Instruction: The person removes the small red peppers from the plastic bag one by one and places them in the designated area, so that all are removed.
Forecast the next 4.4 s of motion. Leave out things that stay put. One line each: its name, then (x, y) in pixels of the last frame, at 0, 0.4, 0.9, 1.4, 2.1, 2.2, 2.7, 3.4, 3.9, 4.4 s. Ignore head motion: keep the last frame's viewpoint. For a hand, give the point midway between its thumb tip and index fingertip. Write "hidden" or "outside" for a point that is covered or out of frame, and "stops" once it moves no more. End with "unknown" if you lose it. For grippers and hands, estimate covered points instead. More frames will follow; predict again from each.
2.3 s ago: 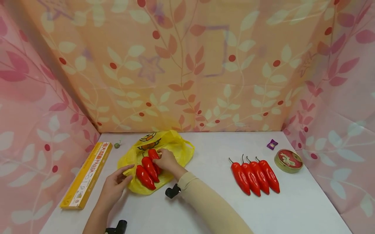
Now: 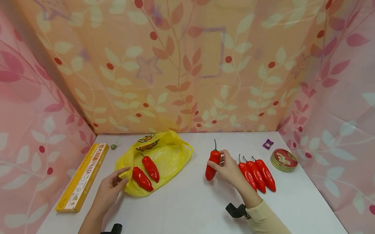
red chili pepper: (213, 164) (218, 171) (225, 175) (228, 179) (230, 182) stops
red chili pepper: (151, 168) (151, 168) (151, 168) (151, 168) (151, 168) (151, 168) (151, 168) (151, 168) (151, 168) (160, 166)
right hand: (212, 159) (218, 162) (223, 166) (225, 170) (208, 160) (204, 159) (180, 152) (155, 155) (146, 164) (154, 164)

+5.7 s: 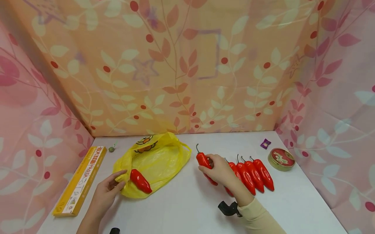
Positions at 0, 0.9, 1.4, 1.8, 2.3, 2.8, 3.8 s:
red chili pepper: (206, 168) (218, 179) stops
red chili pepper: (140, 181) (140, 181) (140, 181) (140, 181) (140, 181) (140, 181) (157, 177)
right hand: (201, 161) (211, 169) (206, 165) (188, 161) (162, 162) (141, 170) (152, 175)

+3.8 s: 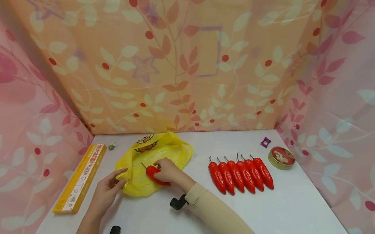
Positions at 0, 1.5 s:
red chili pepper: (157, 175) (199, 170)
right hand: (152, 173) (193, 162)

